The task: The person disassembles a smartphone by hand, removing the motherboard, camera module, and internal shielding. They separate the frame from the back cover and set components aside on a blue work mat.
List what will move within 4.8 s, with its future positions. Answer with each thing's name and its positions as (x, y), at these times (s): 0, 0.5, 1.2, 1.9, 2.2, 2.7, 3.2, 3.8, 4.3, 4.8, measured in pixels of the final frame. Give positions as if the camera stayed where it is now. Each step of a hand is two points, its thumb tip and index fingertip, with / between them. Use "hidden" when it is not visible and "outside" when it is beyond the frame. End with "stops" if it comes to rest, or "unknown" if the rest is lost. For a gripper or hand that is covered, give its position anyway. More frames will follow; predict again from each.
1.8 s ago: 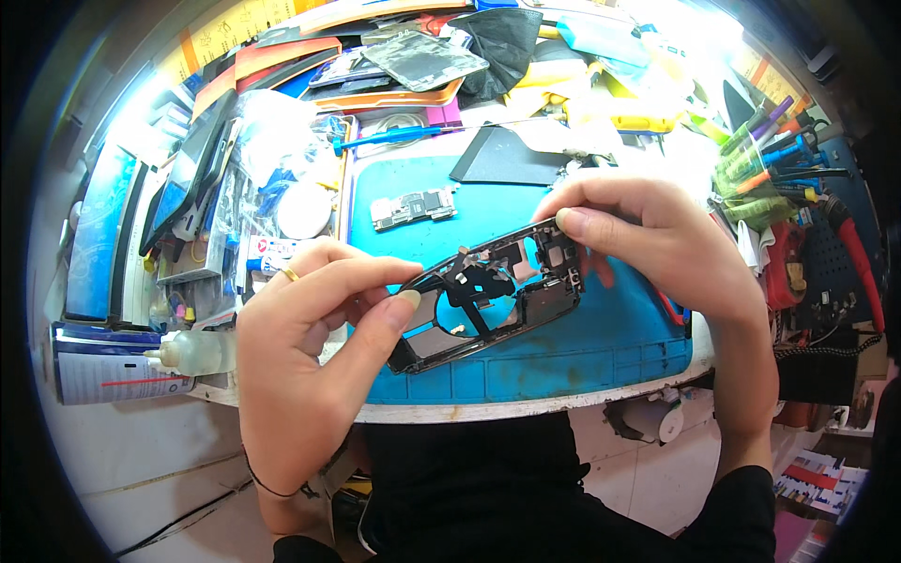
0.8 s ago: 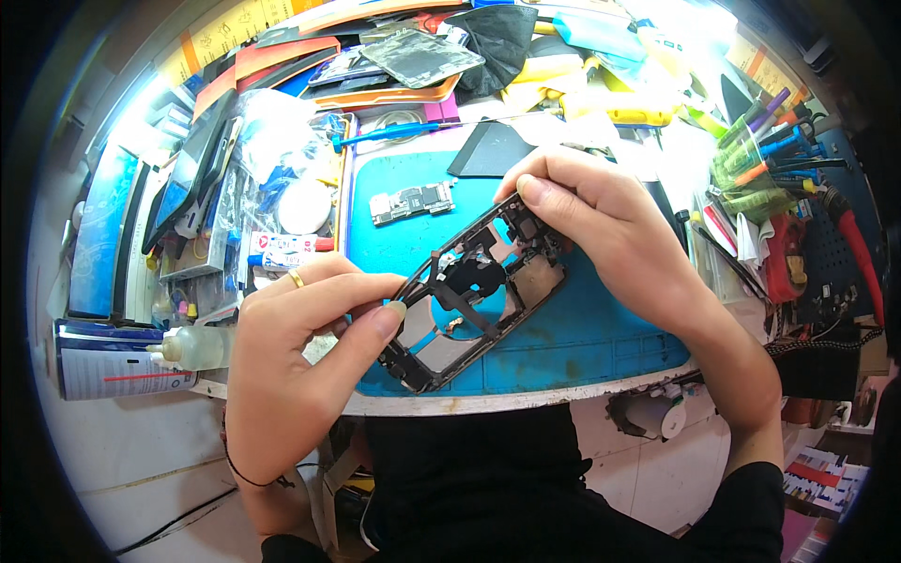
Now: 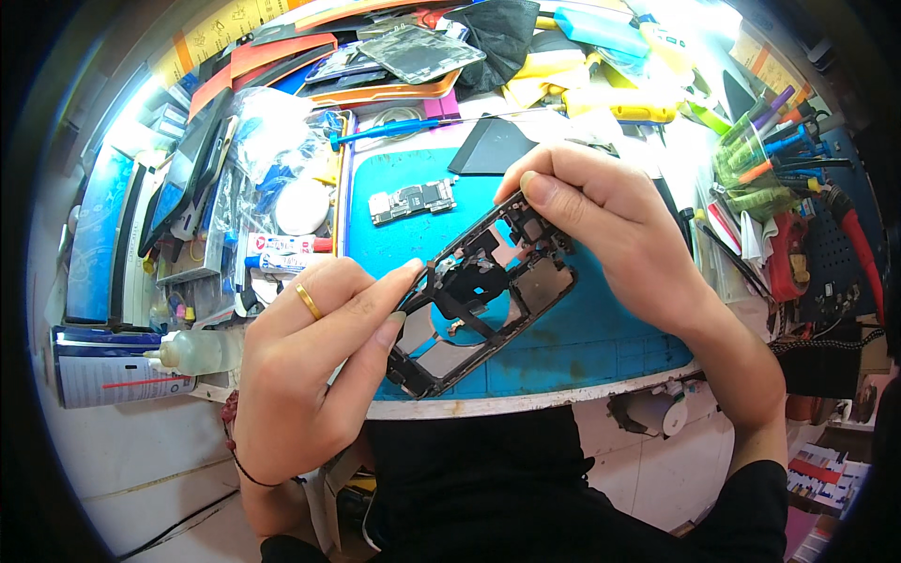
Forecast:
phone frame half with round black charging coil: (479, 249) (484, 248) (488, 248) (489, 247) (494, 245) (493, 245) (496, 243) (495, 244) (494, 240) (498, 226)
phone frame half with silver metal plates: (484, 332) (492, 333) (496, 336) (498, 339) (497, 332) (495, 332) (499, 331) (499, 332) (501, 333) (495, 365)
left hand: (375, 327)/(405, 272) (387, 332)/(404, 276) (381, 339)/(400, 287) (385, 337)/(404, 285) (402, 345)/(409, 283) (412, 332)/(415, 288) (410, 327)/(413, 293) (408, 332)/(411, 295) (405, 335)/(413, 300) (414, 320)/(415, 286)
right hand: (528, 180)/(509, 205) (532, 178)/(510, 206) (529, 182)/(509, 207) (532, 175)/(509, 197) (536, 172)/(511, 198) (541, 172)/(518, 198) (543, 172)/(519, 197) (539, 173)/(518, 194) (537, 168)/(518, 186) (538, 151)/(515, 168)

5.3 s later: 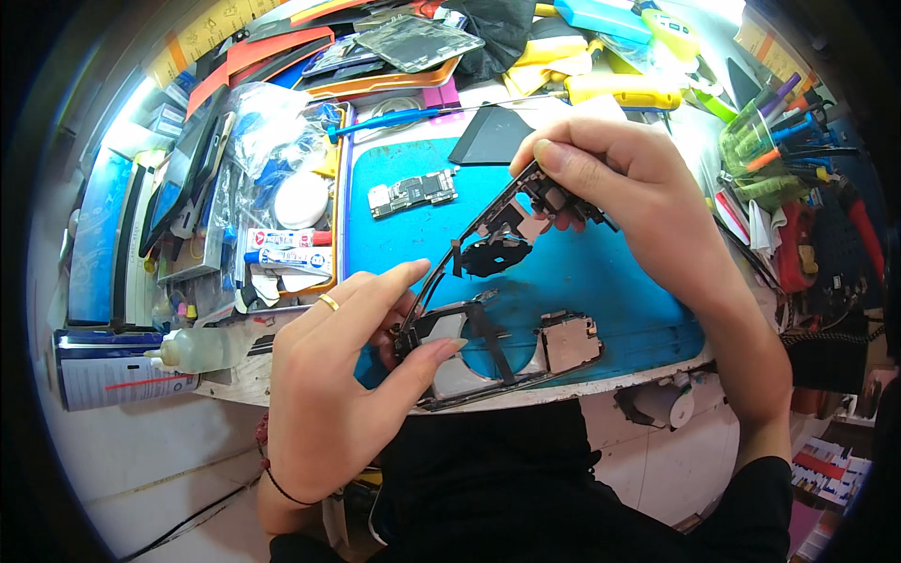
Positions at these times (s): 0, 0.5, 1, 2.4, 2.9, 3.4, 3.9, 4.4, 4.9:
phone frame half with round black charging coil: (496, 221) (500, 219) (490, 214) (474, 227) (476, 236) (479, 236) (480, 239) (490, 218) (487, 212)
left hand: (440, 346)/(421, 269) (420, 347)/(412, 271) (408, 298)/(403, 265) (392, 258)/(385, 238) (390, 268)/(386, 249) (397, 291)/(381, 269) (479, 444)/(414, 345) (488, 457)/(419, 326) (486, 448)/(421, 330)
right hand: (540, 150)/(517, 174) (549, 153)/(519, 177) (549, 145)/(517, 166) (564, 268)/(495, 168) (579, 272)/(506, 183) (594, 190)/(564, 166) (582, 290)/(538, 218) (577, 202)/(562, 183) (556, 166)/(551, 157)

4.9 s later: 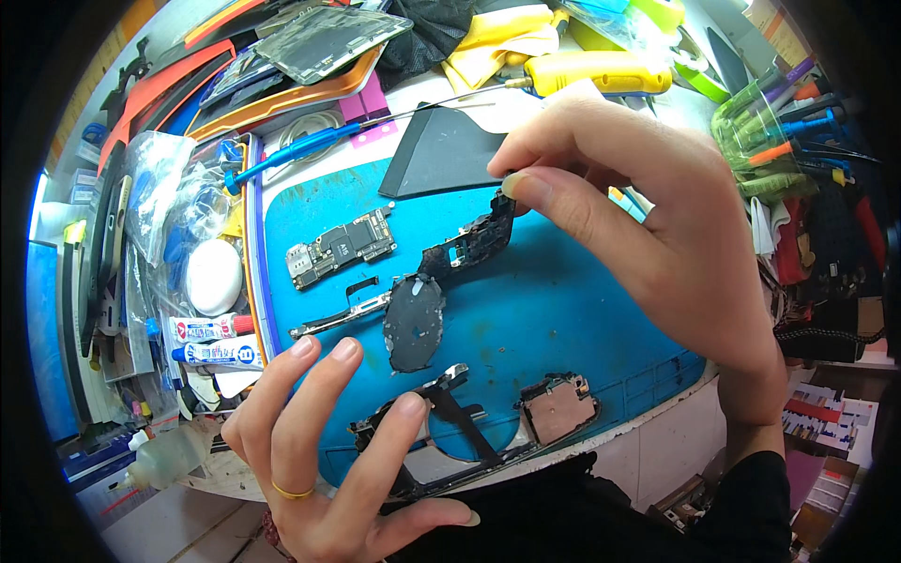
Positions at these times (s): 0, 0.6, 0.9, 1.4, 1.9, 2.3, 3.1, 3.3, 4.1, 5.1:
phone frame half with round black charging coil: (439, 263) (441, 269) (443, 306) (456, 319) (466, 345) (472, 350) (473, 350) (475, 352) stops
phone frame half with silver metal plates: (473, 434) (473, 434) (473, 434) (473, 434) (479, 438) (479, 447) stops
left hand: (481, 516)/(385, 401) (494, 505)/(357, 383) (490, 508)/(345, 381) (479, 499)/(350, 385) (480, 482)/(373, 371) (465, 474)/(396, 382) (471, 470)/(401, 396) (469, 475)/(397, 439) (454, 481)/(406, 455) (453, 478)/(404, 455)
right hand: (527, 187)/(518, 172) (532, 199)/(517, 189) (588, 292)/(573, 278) (582, 326)/(496, 264) (609, 342)/(499, 299) (623, 373)/(503, 321) (595, 413)/(507, 345) (607, 393)/(521, 339) (600, 352)/(533, 332) (613, 374)/(541, 346)

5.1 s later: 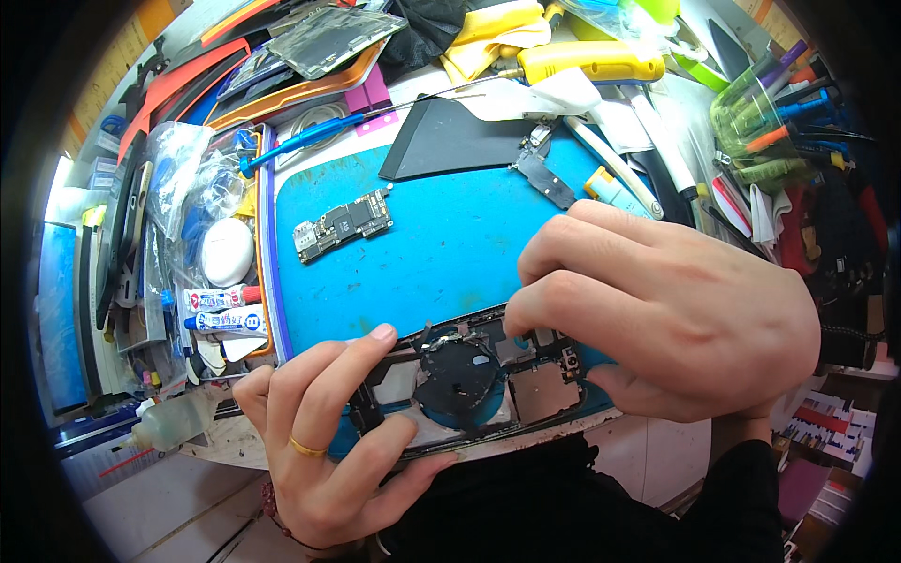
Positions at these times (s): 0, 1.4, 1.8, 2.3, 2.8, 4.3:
phone frame half with round black charging coil: (470, 335) (466, 327) (466, 322) (456, 318) (463, 308) (462, 312)
phone frame half with silver metal plates: (473, 425) (477, 412) (478, 407) (466, 406) (471, 390) (471, 401)
left hand: (445, 456)/(397, 428) (435, 450)/(371, 423) (437, 448)/(373, 414) (440, 436)/(377, 384) (441, 436)/(374, 381) (442, 436)/(382, 377)
right hand: (606, 358)/(528, 322) (588, 394)/(502, 323) (583, 389)/(508, 315) (521, 399)/(432, 370) (583, 314)/(550, 319) (536, 400)/(516, 378)

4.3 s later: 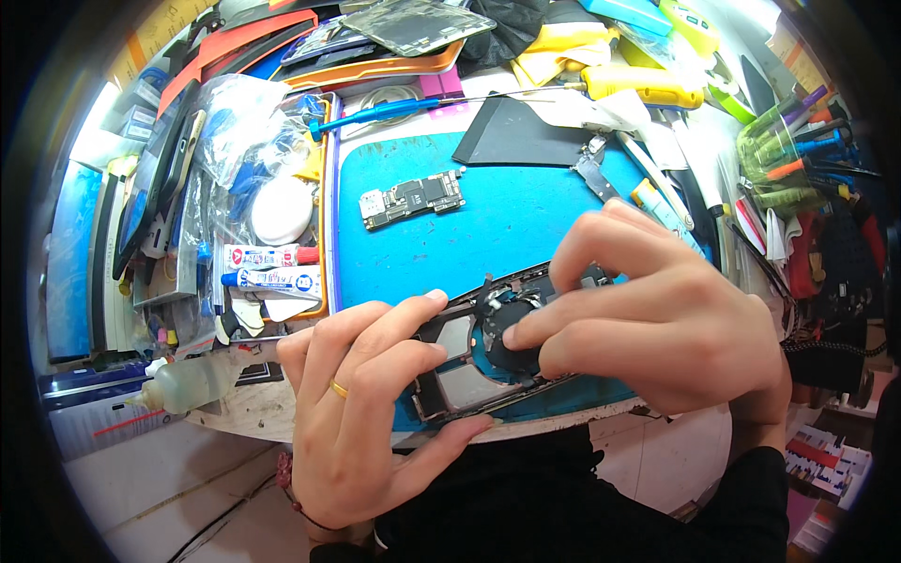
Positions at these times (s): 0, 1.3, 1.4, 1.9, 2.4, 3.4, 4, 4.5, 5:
phone frame half with round black charging coil: (518, 293) (513, 274) (502, 263) (518, 262) stops
phone frame half with silver metal plates: (517, 380) (515, 344) stops
phone motherboard: (411, 198) (411, 198) (411, 198) (411, 198) (415, 196) (544, 278) (546, 278) (546, 277) (547, 262)
left hand: (477, 417)/(437, 348) (462, 379)/(428, 295) (463, 364)/(424, 282) (345, 339)/(340, 300) (389, 214)/(364, 199) (448, 280)/(479, 230) (494, 285)/(512, 187) (491, 278)/(510, 188) (479, 264)/(495, 184)
right hand: (578, 381)/(564, 358) (670, 227)/(634, 241) (682, 210)/(651, 220) (574, 516)/(553, 513) (596, 501)/(588, 493) (592, 301)/(599, 263) (579, 338)/(595, 290) (567, 335)/(587, 292) (601, 311)/(593, 265)

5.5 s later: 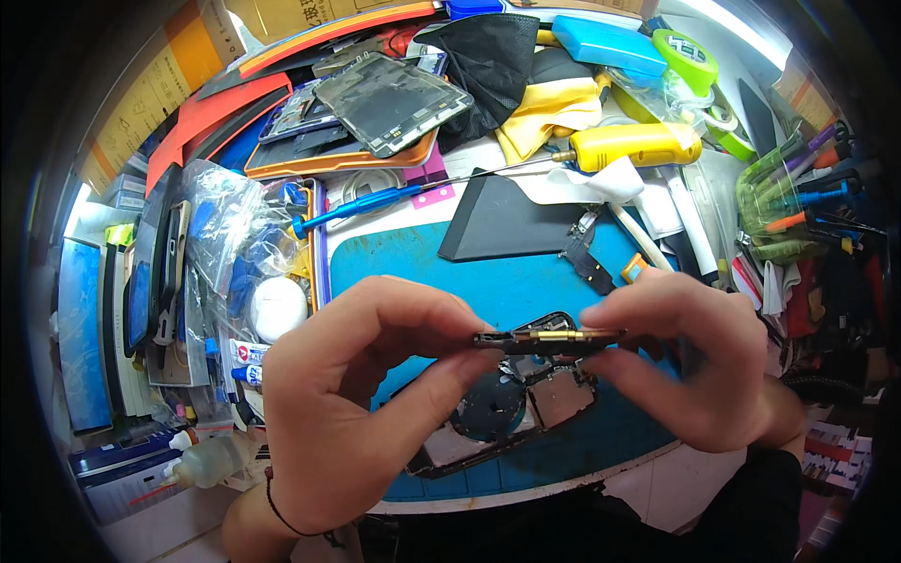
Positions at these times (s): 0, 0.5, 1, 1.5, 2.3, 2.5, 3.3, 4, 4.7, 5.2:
phone motherboard: (546, 339) (540, 320) (542, 316) (546, 316) (544, 317) (547, 317) (541, 318) (538, 319) (532, 329) (533, 339)
left hand: (465, 369)/(461, 308) (471, 363)/(452, 280) (474, 359)/(455, 276) (475, 347)/(456, 280) (465, 335)/(463, 300) (461, 323)/(463, 301) (466, 329)/(460, 297) (465, 346)/(454, 285) (481, 358)/(454, 291) (495, 371)/(460, 285)
right hand: (602, 363)/(591, 306) (598, 346)/(579, 257) (602, 347)/(580, 258) (607, 325)/(579, 278) (619, 300)/(577, 288) (621, 297)/(577, 290) (612, 301)/(572, 278) (611, 321)/(573, 274) (606, 326)/(565, 282) (611, 345)/(571, 288)

